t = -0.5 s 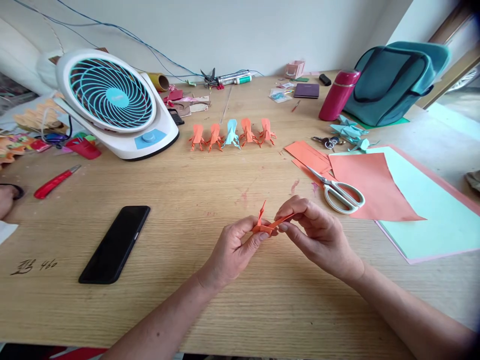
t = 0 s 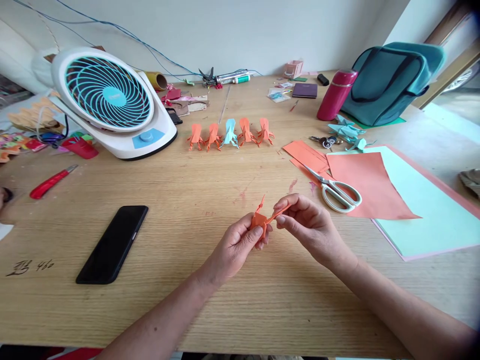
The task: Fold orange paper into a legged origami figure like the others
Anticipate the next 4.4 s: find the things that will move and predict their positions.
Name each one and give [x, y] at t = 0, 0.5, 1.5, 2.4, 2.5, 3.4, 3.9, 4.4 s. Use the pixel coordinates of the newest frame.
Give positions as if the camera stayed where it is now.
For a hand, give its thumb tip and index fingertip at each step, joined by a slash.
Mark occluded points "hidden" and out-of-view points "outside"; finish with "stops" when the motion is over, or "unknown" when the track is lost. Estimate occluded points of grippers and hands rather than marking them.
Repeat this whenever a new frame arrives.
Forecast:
partly folded orange origami figure: [260, 222] [254, 227] [260, 232] [262, 232] [262, 227] [259, 224] stops
left hand: [266, 225]/[270, 236] [259, 224]/[262, 229] [266, 232]/[267, 236] [267, 231]/[268, 240] [264, 225]/[267, 238] [267, 226]/[263, 243] [265, 226]/[265, 228] [267, 227]/[256, 227]
right hand: [277, 217]/[278, 212] [272, 216]/[273, 211] [268, 222]/[265, 217] [270, 225]/[266, 209] [271, 224]/[267, 208] [278, 230]/[271, 234] [285, 223]/[275, 228] [287, 222]/[278, 227]

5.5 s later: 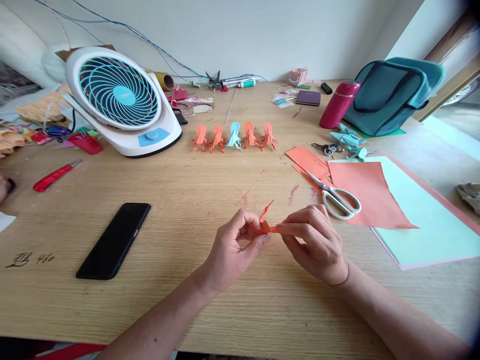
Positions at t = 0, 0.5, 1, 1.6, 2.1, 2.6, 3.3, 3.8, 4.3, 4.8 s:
left hand: [269, 234]/[259, 235] [270, 233]/[256, 235] [270, 233]/[256, 237] [270, 233]/[253, 237] [264, 233]/[251, 236] [259, 234]/[251, 235] [266, 240]/[255, 238] [268, 239]/[258, 233] [270, 244]/[267, 238] [272, 242]/[268, 237]
right hand: [284, 229]/[277, 230] [281, 230]/[271, 231] [279, 235]/[273, 237] [283, 237]/[275, 239] [276, 232]/[276, 235] [279, 235]/[273, 237] [277, 234]/[281, 241] [269, 239]/[272, 243] [268, 240]/[270, 245] [270, 239]/[272, 234]

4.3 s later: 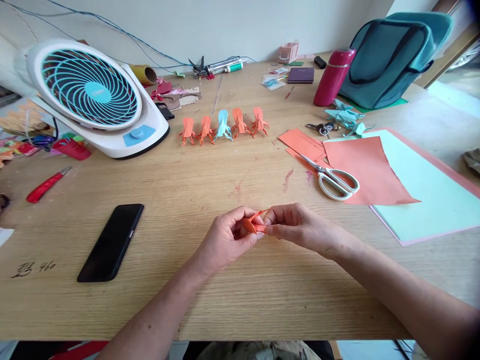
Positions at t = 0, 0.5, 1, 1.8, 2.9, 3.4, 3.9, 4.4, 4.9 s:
right hand: [260, 230]/[264, 234] [261, 229]/[265, 223] [261, 225]/[266, 223] [272, 223]/[263, 225] [276, 225]/[259, 230] [278, 224]/[263, 230] [276, 226]/[259, 230] [276, 226]/[263, 231] [265, 225]/[262, 224]

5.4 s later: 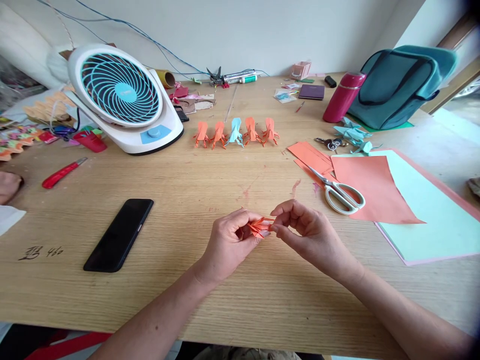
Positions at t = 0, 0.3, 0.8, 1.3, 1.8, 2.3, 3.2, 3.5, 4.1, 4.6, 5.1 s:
left hand: [268, 230]/[266, 230] [269, 231]/[267, 230] [272, 231]/[267, 230] [270, 231]/[268, 235] [272, 230]/[266, 228] [273, 234]/[270, 229] [274, 235]/[262, 236] [275, 235]/[263, 235] [274, 235]/[262, 239] [277, 238]/[260, 240] [278, 240]/[265, 241]
right hand: [273, 227]/[273, 222] [271, 226]/[272, 220] [270, 226]/[271, 219] [272, 229]/[271, 220] [271, 227]/[272, 226] [270, 228]/[272, 221] [268, 229]/[273, 220] [270, 229]/[274, 223] [272, 231]/[274, 222] [272, 233]/[275, 227] [272, 237]/[274, 224]

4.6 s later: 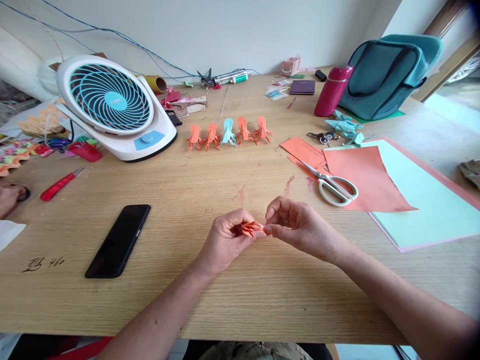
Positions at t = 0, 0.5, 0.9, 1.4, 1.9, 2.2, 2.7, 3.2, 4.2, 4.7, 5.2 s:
left hand: [270, 233]/[254, 237] [271, 236]/[259, 238] [268, 231]/[253, 235] [267, 227]/[253, 233] [266, 227]/[260, 227] [262, 226]/[261, 222] [260, 225]/[258, 227] [262, 224]/[262, 226] [264, 226]/[260, 232] [266, 226]/[265, 228] [264, 226]/[264, 231]
right hand: [265, 229]/[268, 223] [265, 233]/[267, 220] [266, 234]/[267, 229] [267, 229]/[268, 232] [266, 223]/[266, 225] [265, 222]/[265, 225] [266, 225]/[262, 225] [273, 223]/[266, 228] stops

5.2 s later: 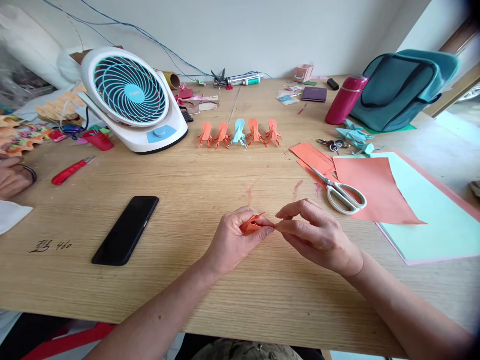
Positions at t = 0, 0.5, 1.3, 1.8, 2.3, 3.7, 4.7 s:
left hand: [274, 227]/[273, 232] [276, 231]/[276, 230] [267, 224]/[268, 230] [268, 225]/[269, 227] [267, 224]/[268, 227] [265, 225]/[267, 233] [262, 226]/[262, 236]
right hand: [285, 226]/[277, 231] [287, 229]/[278, 232] [285, 224]/[277, 226] [276, 223]/[277, 234] [276, 222]/[278, 230] [271, 223]/[276, 231] [278, 218]/[279, 223]

